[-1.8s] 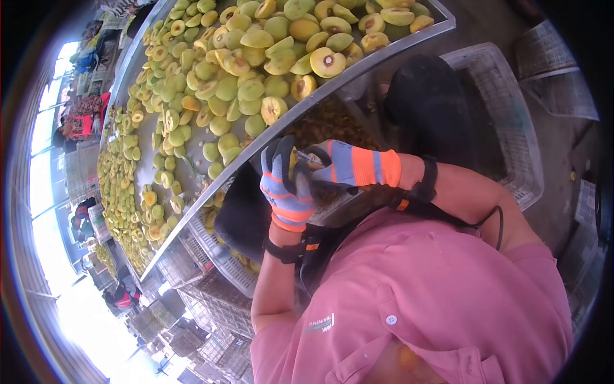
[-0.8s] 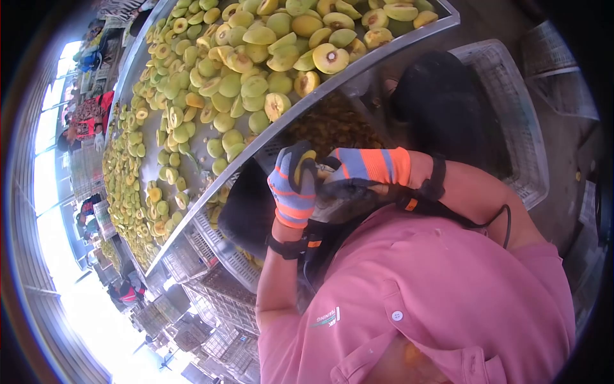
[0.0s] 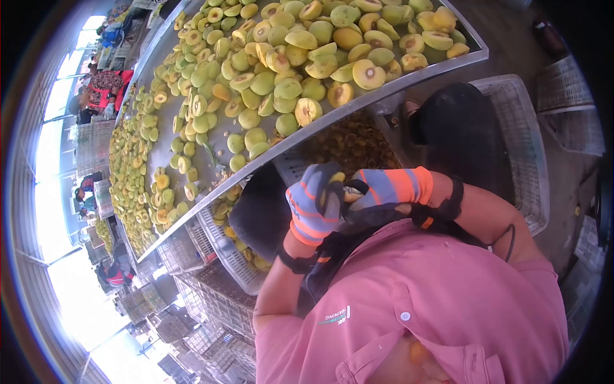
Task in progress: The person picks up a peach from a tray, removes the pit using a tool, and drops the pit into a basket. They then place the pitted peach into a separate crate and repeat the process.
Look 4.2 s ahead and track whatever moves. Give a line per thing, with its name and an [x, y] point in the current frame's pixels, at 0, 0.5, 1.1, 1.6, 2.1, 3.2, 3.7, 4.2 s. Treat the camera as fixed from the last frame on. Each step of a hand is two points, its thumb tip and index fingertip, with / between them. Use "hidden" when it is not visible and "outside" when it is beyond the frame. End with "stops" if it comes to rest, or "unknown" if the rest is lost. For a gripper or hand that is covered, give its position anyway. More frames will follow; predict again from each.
metal pitting tool: [350, 193] [351, 192] [360, 188] [345, 175] [356, 155] [346, 146] [346, 152] [345, 164]
yellow-green peach half: [336, 181] [335, 177] [347, 178] [240, 242] hidden hidden hidden hidden
peach half with round pit: [368, 74] [368, 74] [368, 74] [368, 74] [368, 74] [321, 150] [333, 151] [336, 165]
left hand: [332, 184]/[335, 170] [337, 190]/[337, 165] [341, 176]/[347, 162] [231, 235]/[224, 230] [361, 77]/[338, 63] [306, 143]/[311, 128] [328, 156]/[325, 135] [321, 142]/[330, 142]
right hand: [348, 214]/[347, 216] [349, 218]/[349, 220] [358, 214]/[357, 221] [343, 192]/[344, 196] [350, 162]/[352, 172] [340, 160]/[337, 158] [342, 166]/[344, 162] [343, 179]/[345, 171]

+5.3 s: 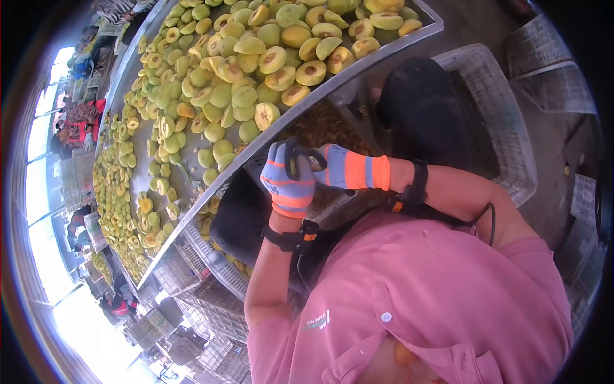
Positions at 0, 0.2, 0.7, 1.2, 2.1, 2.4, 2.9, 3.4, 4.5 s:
metal pitting tool: [314, 162] [315, 162] [323, 184] [314, 171] [311, 136] [328, 148] [303, 136] [303, 140] [311, 154]
peach half with round pit: [294, 164] [291, 161] [300, 184] [238, 207] hidden hidden hidden hidden hidden
pale yellow peach half: [267, 116] [267, 116] [267, 116] [267, 116] [262, 117] [292, 147] [280, 141] [282, 146] [287, 153]
left hand: [296, 156]/[297, 141] [295, 150]/[296, 143] [311, 173]/[316, 163] [239, 195]/[241, 188] [268, 118]/[254, 107] [283, 166]/[282, 125] [283, 137]/[268, 122] [264, 142]/[270, 128] [293, 146]/[288, 132]
right hand: [306, 175]/[306, 171] [311, 178]/[313, 171] [321, 202]/[320, 205] [314, 194]/[313, 187] [301, 145]/[300, 150] [306, 124]/[302, 145] [294, 149]/[288, 140] [298, 157]/[296, 148] [300, 170]/[308, 167]

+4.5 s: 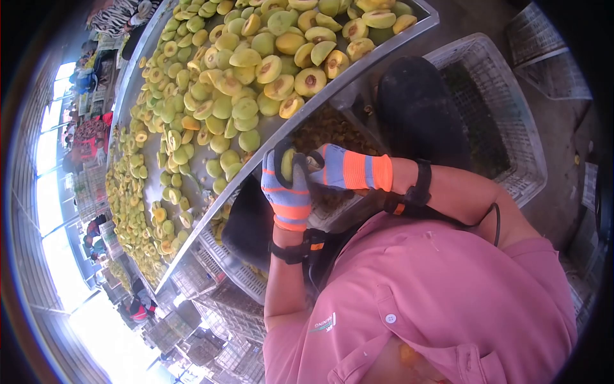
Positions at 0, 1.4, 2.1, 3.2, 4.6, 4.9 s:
pale yellow peach half: [288, 164] [288, 159] [286, 160] [292, 158] [303, 169] [301, 166]
left hand: [293, 157]/[288, 143] [294, 149]/[291, 136] [295, 150]/[295, 143] [303, 151]/[300, 145] [312, 165]/[301, 150] [310, 161]/[298, 150]
right hand: [302, 179]/[312, 174] [306, 176]/[311, 165] [311, 181]/[321, 176] [317, 180]/[324, 175] [316, 188]/[326, 185] [318, 190]/[328, 183]

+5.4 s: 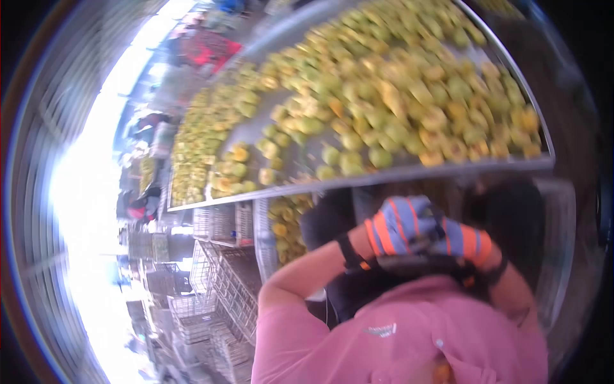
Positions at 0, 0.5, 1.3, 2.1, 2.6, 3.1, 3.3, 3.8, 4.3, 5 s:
metal pitting tool: hidden hidden hidden [415, 219] [410, 229] [413, 227] [417, 223] [403, 216] [409, 219] [429, 199]
pale yellow peach half: [426, 204] [429, 202] [423, 216] [293, 241] hidden hidden hidden hidden hidden hidden
peach half with dark pit: [343, 125] [343, 125] [343, 125] [343, 125] [343, 125] [343, 125] [343, 125] [343, 125] [365, 145] [410, 191]
left hand: [425, 239]/[438, 218] [437, 207]/[432, 189] [431, 218]/[433, 210] [281, 238]/[290, 225] [283, 266]/[280, 265] [286, 276]/[282, 276] [306, 278]/[304, 280] [302, 152]/[300, 148] [350, 121]/[339, 112] [423, 196]/[417, 174]
right hand: [420, 250]/[407, 228] [424, 236]/[419, 228] [426, 249]/[417, 241] [405, 227]/[403, 227] [406, 235]/[410, 240] [405, 236]/[411, 235] [410, 234]/[413, 234] [398, 225]/[396, 223] [408, 232]/[406, 226] [425, 211]/[423, 203]

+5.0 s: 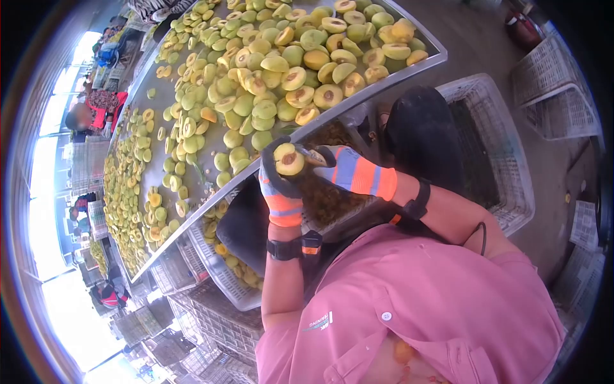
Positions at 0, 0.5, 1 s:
metal pitting tool: [313, 157] [315, 161] [320, 173]
peach half with dark pit: [289, 159] [300, 159] [295, 172]
left hand: [302, 158]/[285, 140] [285, 152]/[287, 141] [300, 165]/[300, 149]
right hand: [313, 171]/[310, 163] [315, 175]/[306, 164] [316, 193]/[310, 189]

